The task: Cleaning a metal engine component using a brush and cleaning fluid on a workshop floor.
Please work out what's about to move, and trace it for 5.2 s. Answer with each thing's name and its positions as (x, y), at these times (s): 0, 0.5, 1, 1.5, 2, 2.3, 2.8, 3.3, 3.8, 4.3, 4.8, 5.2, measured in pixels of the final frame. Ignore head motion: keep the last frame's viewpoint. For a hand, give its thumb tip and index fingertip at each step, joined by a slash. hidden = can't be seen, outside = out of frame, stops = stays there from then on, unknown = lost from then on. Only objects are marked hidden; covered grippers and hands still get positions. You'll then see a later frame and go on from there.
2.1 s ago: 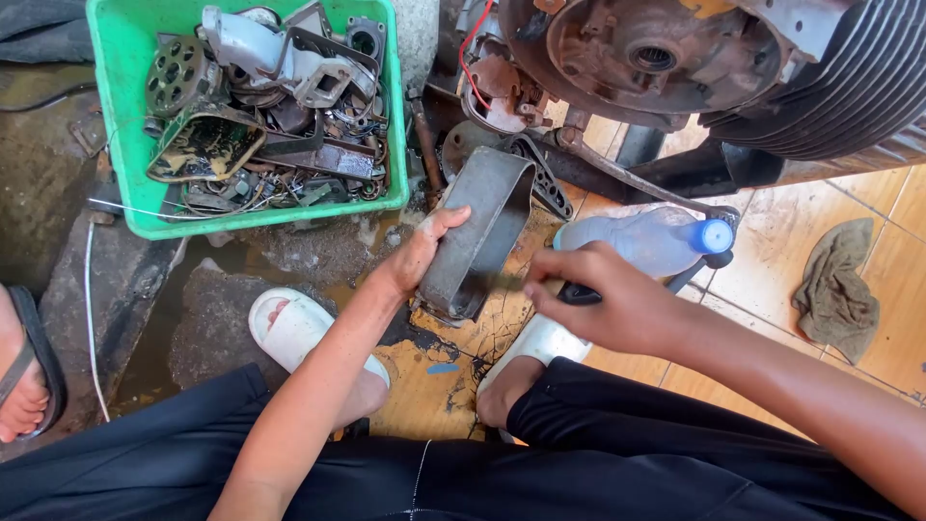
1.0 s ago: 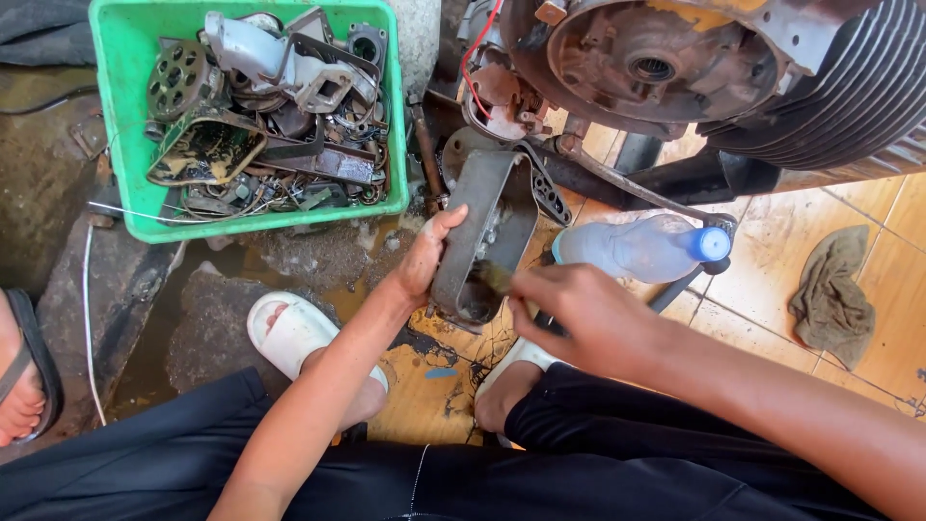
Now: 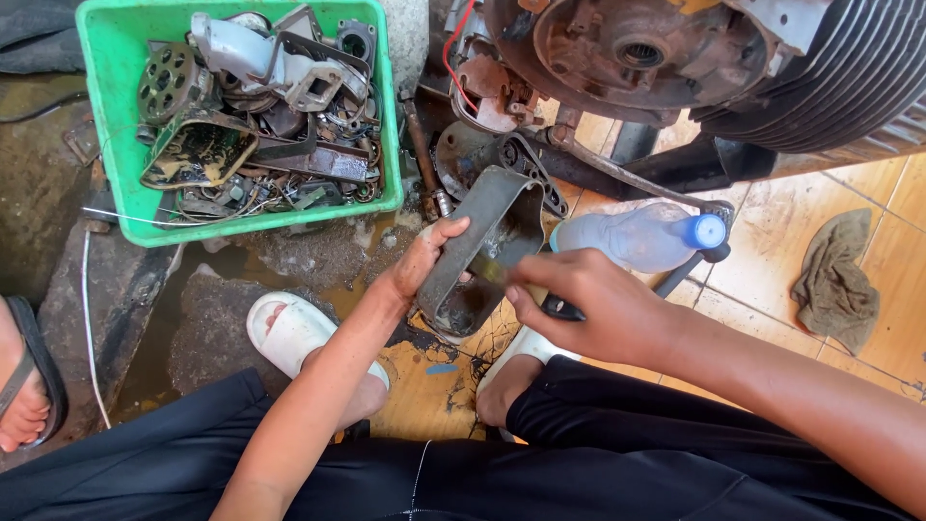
grey metal engine cover: (482, 250) (483, 246) (479, 243) (469, 232) (465, 227) (462, 228) (454, 222) (462, 227) (461, 223) (461, 230) (474, 236) (461, 231)
black-handled brush: (521, 285) (525, 281) (528, 278) (517, 299) (514, 273) (520, 271) (503, 294) (529, 234) (508, 300) (504, 307) (506, 300) (487, 298)
left hand: (470, 219)/(472, 241) (480, 222)/(488, 242) (469, 223)/(485, 242) (444, 194)/(459, 221) (447, 194)/(463, 226) (447, 196)/(461, 220) (458, 190)/(467, 212) (452, 194)/(470, 216) (443, 189)/(455, 217) (455, 195)/(470, 219) (464, 204)/(478, 229) (438, 193)/(462, 215)
right hand: (511, 294)/(518, 303) (519, 298)/(536, 300) (520, 295)/(532, 297) (508, 321)/(521, 318) (513, 298)/(519, 298) (512, 296)/(519, 297) (501, 313)/(494, 306) (528, 267)/(541, 264) (504, 324)/(505, 321) (493, 320)/(490, 322) (490, 305)/(510, 311) (483, 317)/(492, 317)

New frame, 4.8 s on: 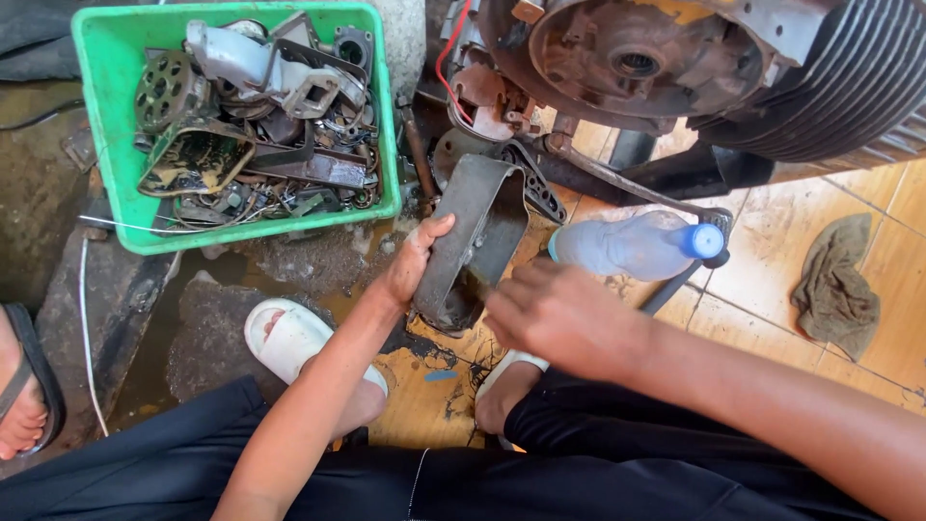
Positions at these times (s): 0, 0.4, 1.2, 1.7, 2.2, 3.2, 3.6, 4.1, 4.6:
grey metal engine cover: (472, 243) (459, 238) (470, 257) (473, 264) (481, 264) (479, 252) (488, 263) (481, 247) (483, 251)
black-handled brush: (503, 310) (484, 308) (509, 277) (532, 246) (523, 273) (543, 249) (548, 252) (555, 252) (535, 276)
left hand: (461, 211)/(476, 236) (435, 200)/(460, 221) (457, 218)/(471, 245) (463, 220)/(489, 244) (471, 218)/(493, 238) (460, 216)/(476, 238) (487, 215)/(504, 247) (469, 205)/(490, 235) (474, 211)/(489, 240)
right hand: (487, 315)/(508, 321) (480, 328)/(489, 327) (496, 287)/(494, 288) (523, 258)/(530, 265) (513, 271)/(529, 284) (536, 255)/(541, 267) (549, 260)/(563, 271) (548, 273)/(551, 276) (531, 274)/(534, 289)

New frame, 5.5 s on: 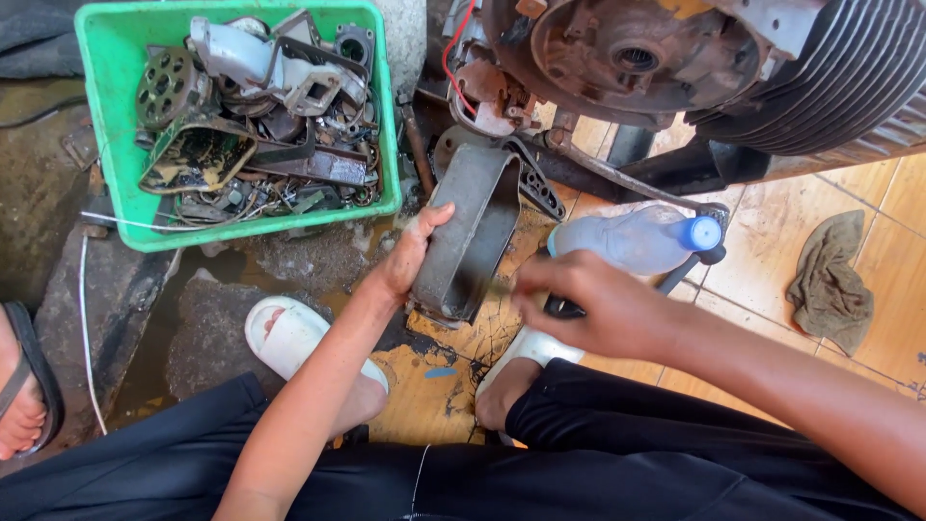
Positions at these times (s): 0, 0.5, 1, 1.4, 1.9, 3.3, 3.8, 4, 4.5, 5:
grey metal engine cover: (467, 233) (466, 232) (469, 233) (475, 239) (470, 236) (485, 272) (487, 271) (491, 270) (492, 271) (488, 259)
black-handled brush: (521, 294) (542, 244) (537, 253) (528, 283) (522, 252) (526, 265) (541, 262) (541, 263) (546, 246) (568, 225)
left hand: (457, 199)/(479, 223) (455, 199)/(478, 218) (454, 202)/(475, 221) (454, 202)/(478, 221) (442, 216)/(485, 218) (470, 257)/(501, 262) (475, 257)/(499, 265) (486, 261)/(504, 266) (492, 268)/(502, 253) (497, 266)/(488, 238)
right hand: (517, 310)/(511, 309) (544, 278)/(550, 273) (535, 277)/(537, 276) (524, 312)/(525, 300) (515, 276)/(526, 277) (510, 281)/(532, 289) (531, 265)/(546, 276) (535, 265)/(550, 276) (534, 235)/(547, 253) (553, 203)/(548, 238)

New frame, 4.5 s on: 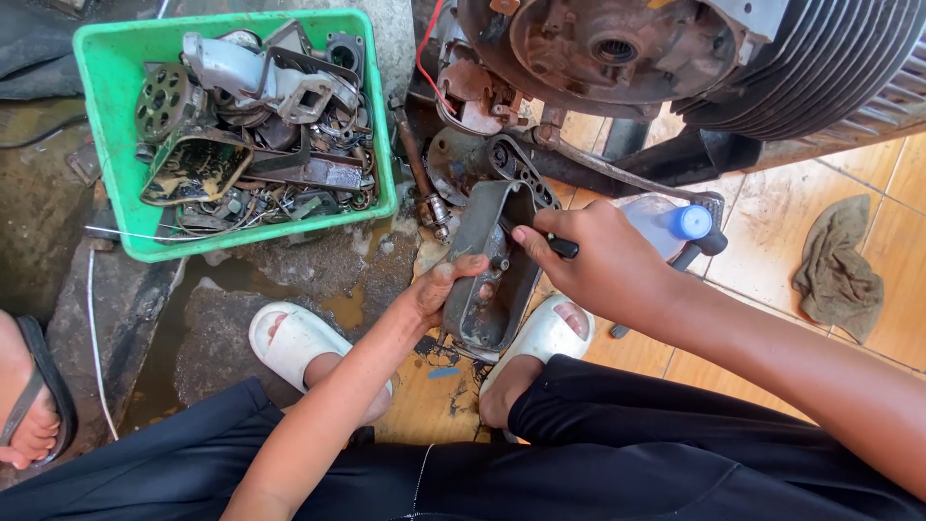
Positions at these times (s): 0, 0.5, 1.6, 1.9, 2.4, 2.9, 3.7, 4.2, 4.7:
grey metal engine cover: (489, 268) (484, 255) (471, 241) stops
black-handled brush: (535, 239) (556, 217) (511, 285) (506, 265) (502, 282) (510, 265) (511, 281) (506, 278) (511, 287)
left hand: (489, 265)/(499, 250) (492, 261)/(483, 234) (484, 260)/(478, 239) (458, 237)/(478, 243) (449, 243)/(472, 249) (464, 250)/(475, 243) (471, 243)/(486, 242) stops
right hand: (523, 228)/(537, 245) (539, 196)/(537, 231) (494, 285)/(502, 300) (508, 283)/(515, 287) (494, 295)/(510, 300) (501, 278)/(523, 284) (507, 300)/(518, 300) stops

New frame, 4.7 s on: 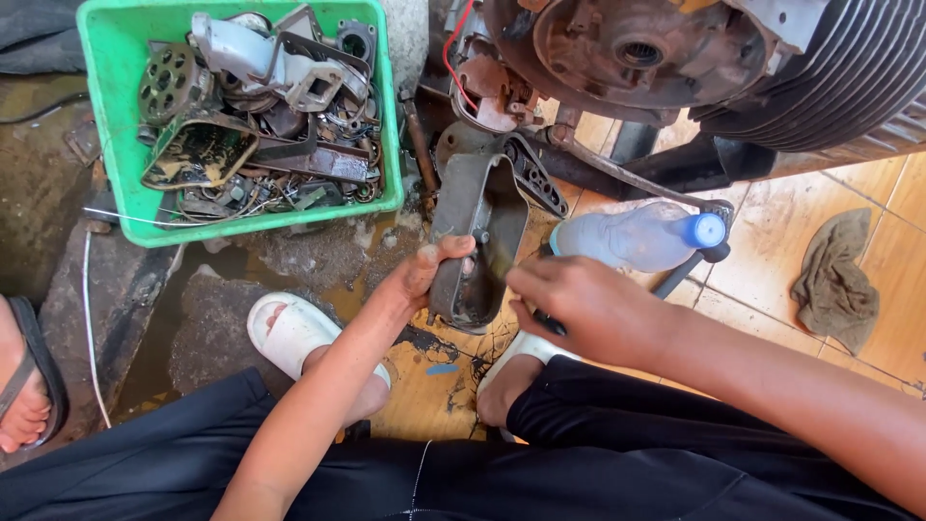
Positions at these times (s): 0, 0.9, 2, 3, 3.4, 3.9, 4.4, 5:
grey metal engine cover: (477, 242) (475, 241) (478, 268) (483, 277) stops
black-handled brush: (521, 289) (518, 308) (513, 299) (514, 298) (523, 274) (529, 266) (520, 276) (502, 320)
left hand: (484, 246)/(497, 244) (479, 248)/(483, 251) (445, 235)/(499, 238) (450, 227)/(517, 246) (456, 224)/(519, 250) (440, 221)/(521, 256) (452, 233)/(519, 267) (447, 219)/(534, 234)
right hand: (514, 307)/(527, 306) (512, 317)/(525, 319) (504, 301)/(510, 317) (505, 299)/(519, 310) (510, 274)/(517, 281) (523, 237)/(525, 281) (510, 278)/(501, 279) (494, 330)/(500, 338)

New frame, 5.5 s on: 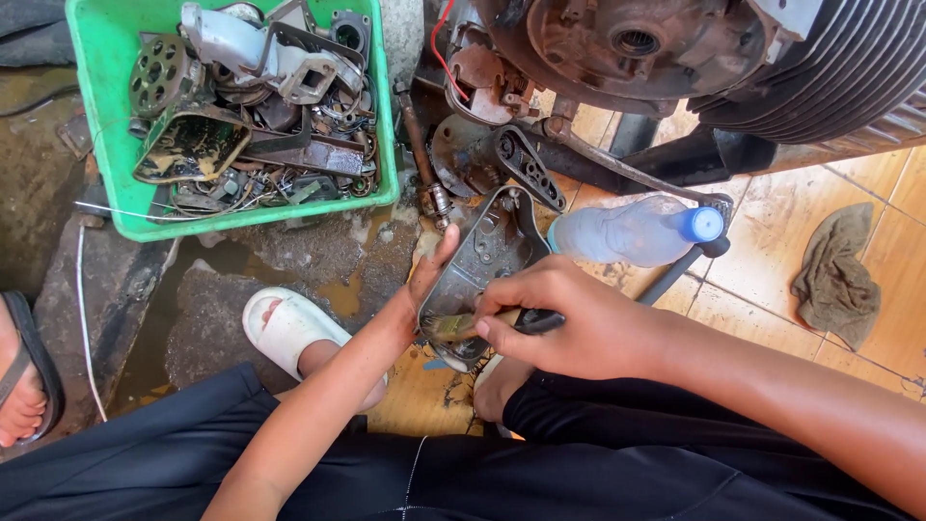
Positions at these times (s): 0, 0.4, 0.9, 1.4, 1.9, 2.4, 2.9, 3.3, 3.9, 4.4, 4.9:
grey metal engine cover: (479, 272) (483, 272) (479, 262) (479, 256) (477, 252) (435, 215) (274, 142) (279, 117) (346, 96) (313, 101) (313, 101)
black-handled brush: (493, 323) (499, 312) (501, 310) (499, 295) (502, 291) (509, 255) (520, 247) (410, 134) (472, 133) (474, 176) (502, 210)
left hand: (457, 214)/(519, 249) (458, 228)/(506, 253) (459, 226)/(501, 242) (457, 217)/(497, 233) (453, 214)/(495, 229) (405, 183)/(447, 203) (295, 98)/(247, 98) (307, 94)/(200, 124) (355, 85)/(263, 63) (461, 215)/(442, 234) (466, 257)/(464, 257)
right hand: (479, 328)/(499, 342) (489, 317)/(498, 330) (494, 316)/(507, 327) (491, 298)/(495, 311) (496, 287)/(500, 304) (501, 278)/(504, 282) (510, 260)/(511, 255) (414, 134)/(414, 137) (471, 119)/(484, 140) (459, 191)/(484, 191) (494, 211)/(528, 206)

